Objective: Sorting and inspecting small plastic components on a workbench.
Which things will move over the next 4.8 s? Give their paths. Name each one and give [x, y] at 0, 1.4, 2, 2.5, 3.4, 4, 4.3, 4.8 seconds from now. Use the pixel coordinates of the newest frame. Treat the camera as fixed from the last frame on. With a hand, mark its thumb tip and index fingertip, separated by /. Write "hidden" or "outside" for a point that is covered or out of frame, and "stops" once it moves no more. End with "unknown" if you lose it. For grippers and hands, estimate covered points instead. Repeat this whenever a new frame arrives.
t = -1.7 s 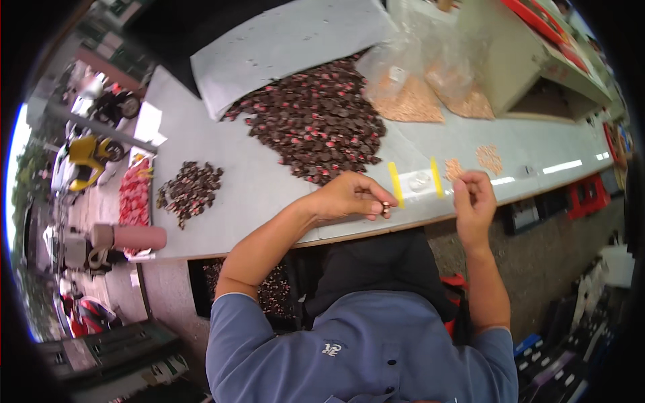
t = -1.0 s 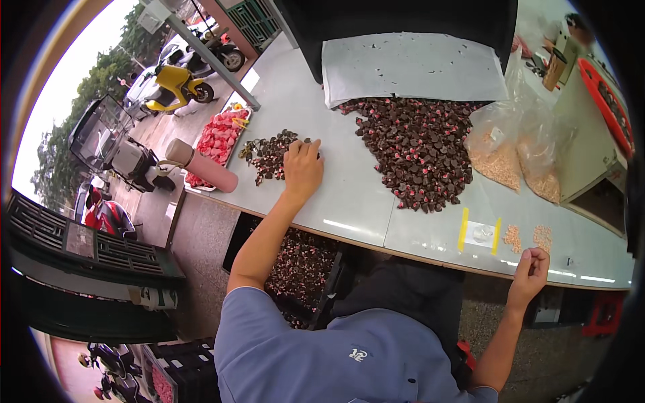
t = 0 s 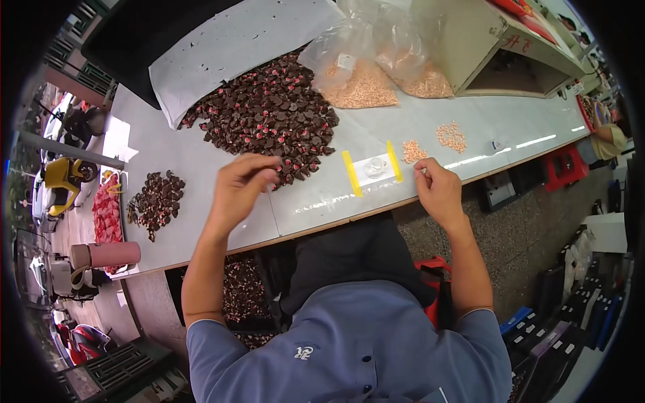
small dark brown plastic part: [277, 171] [347, 200] [354, 206] [353, 198] [351, 194] [343, 187] [337, 178] [337, 172]
tiny peach plastic insert: hidden [419, 172] [373, 195] [359, 192] [356, 192] [349, 188] [356, 190] [359, 189]
left hand: [272, 174]/[276, 158] [345, 203]/[352, 195] [353, 208]/[359, 205] [354, 197]/[358, 195] [352, 194]/[352, 193] [343, 183]/[345, 181] [336, 173]/[342, 168] [334, 169]/[340, 167]
right hand: [420, 170]/[421, 167] [422, 175]/[426, 171] [376, 196]/[381, 196] [361, 191]/[365, 192] [361, 199]/[360, 196] [396, 188]/[394, 183] [364, 196]/[364, 191] [359, 189]/[359, 190]

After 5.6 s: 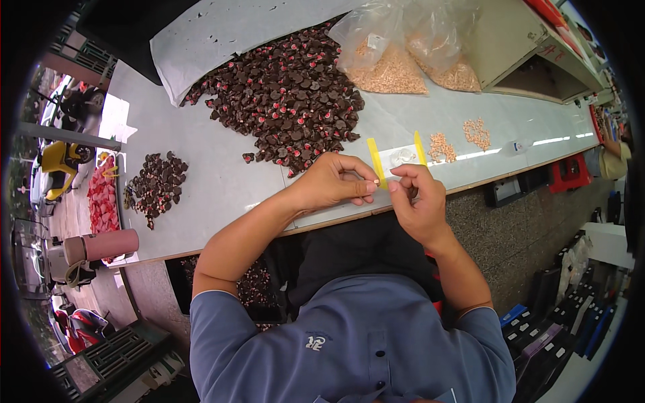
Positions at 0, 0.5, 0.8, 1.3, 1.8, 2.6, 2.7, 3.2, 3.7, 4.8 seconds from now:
small dark brown plastic part: [375, 183] [373, 196] [374, 196] [377, 190] [382, 184] [379, 181] [378, 181] [372, 179] [369, 185] [376, 190]
tiny peach plastic insert: [388, 180] [376, 192] [378, 191] [409, 165] [409, 152] [382, 179] [380, 180] [375, 178] hidden hidden
left hand: [374, 185]/[376, 184] [372, 198]/[374, 196] [374, 197]/[375, 195] [375, 198]/[382, 187] [377, 188]/[384, 179] [375, 180]/[383, 174] [374, 180]/[382, 174] [370, 179]/[377, 173] [367, 183]/[372, 177] [374, 189]/[378, 184]
right hand: [393, 182]/[396, 179] [385, 191]/[387, 190] [385, 192]/[387, 191] [417, 168]/[416, 165] [420, 157]/[421, 156] [392, 180]/[392, 179] [391, 181]/[391, 179] [388, 179]/[386, 175] [482, 153]/[485, 150] [439, 161]/[443, 160]

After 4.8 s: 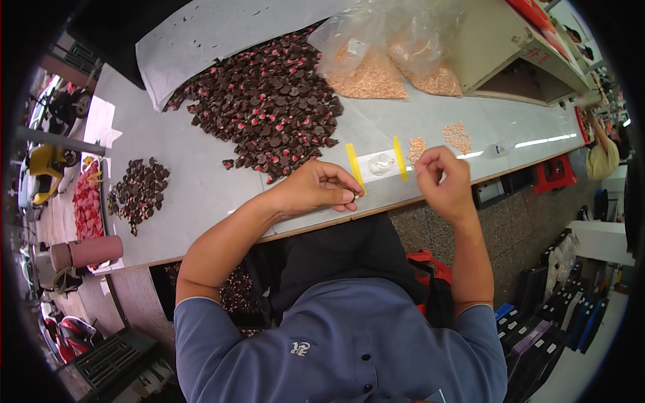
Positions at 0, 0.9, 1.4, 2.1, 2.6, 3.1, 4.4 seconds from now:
tiny peach plastic insert: [416, 167] [360, 201] [394, 163] [375, 179] [359, 185] [354, 190] hidden
left hand: [353, 194]/[357, 189] [357, 201]/[356, 204] [357, 199]/[365, 193] [355, 187]/[364, 183] [354, 186]/[362, 182] [351, 193]/[357, 190] [178, 154]/[172, 148]
right hand: [419, 166]/[424, 165] [366, 200]/[369, 197] [404, 167]/[404, 162] [384, 179]/[384, 175] [368, 183]/[368, 182] [360, 185]/[367, 169] [457, 160]/[457, 159]

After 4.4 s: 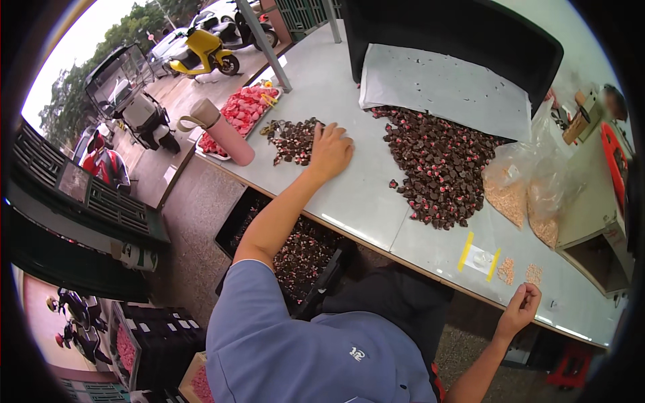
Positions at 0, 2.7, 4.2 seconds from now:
small pile of dark brown plastic parts: [297, 141] [317, 163] [285, 189]
left hand: [351, 147]/[350, 139] [274, 170]/[269, 164] [303, 161]/[296, 154]
right hand: [523, 286]/[524, 286] [512, 277]/[512, 277] [509, 273]/[509, 273]

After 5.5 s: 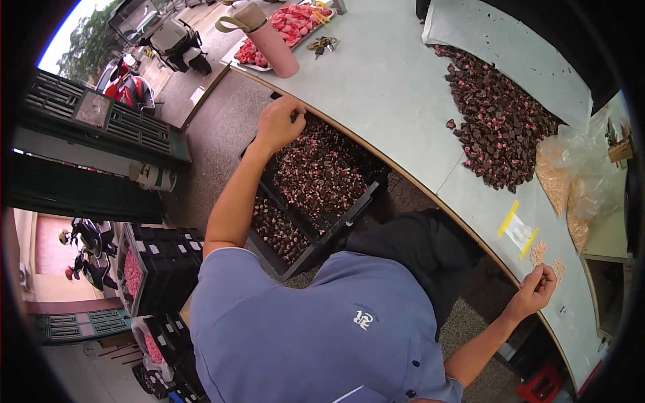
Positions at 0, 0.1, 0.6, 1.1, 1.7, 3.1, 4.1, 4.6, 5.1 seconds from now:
left hand: [302, 116]/[301, 113] [308, 131]/[305, 127] [341, 171]/[338, 157] [302, 148]/[298, 134] [343, 180]/[334, 160] [339, 164]/[333, 146] [345, 170]/[324, 154] [345, 175]/[337, 159] [301, 127]/[299, 121]

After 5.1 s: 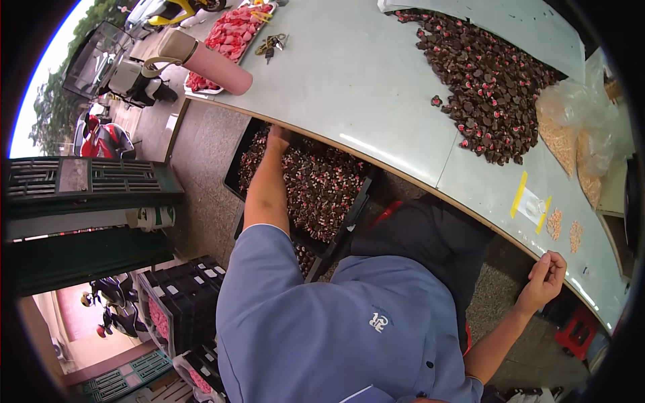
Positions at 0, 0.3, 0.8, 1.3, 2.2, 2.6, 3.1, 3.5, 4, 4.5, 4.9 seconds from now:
small dark brown plastic part: hidden hidden hidden hidden hidden hidden hidden hidden [518, 199] [508, 206] [510, 222]
tiny peach plastic insert: hidden hidden hidden hidden hidden hidden hidden hidden hidden [548, 241] [521, 240]
large pile of brown and pink plastic parts: [488, 91] [488, 91] [488, 91] [495, 84] [478, 74] [479, 78] [479, 79] [491, 82] stops
left hand: [303, 126]/[300, 120] [298, 118]/[295, 115] [472, 144]/[484, 114] [510, 159]/[527, 127] [537, 156]/[539, 151] [505, 129]/[508, 123] [471, 147]/[483, 124] [472, 155]/[478, 152] [519, 194]/[521, 193] [508, 206]/[511, 206] [510, 221]/[509, 222]
right hand: [550, 259]/[550, 257] [552, 260]/[552, 258] [542, 259]/[542, 259] [544, 278]/[544, 279] [546, 281]/[545, 283] [548, 275]/[546, 277] [549, 267]/[548, 268] [545, 270]/[546, 270] [551, 250]/[555, 247] [547, 246]/[551, 248] [524, 244]/[528, 246]

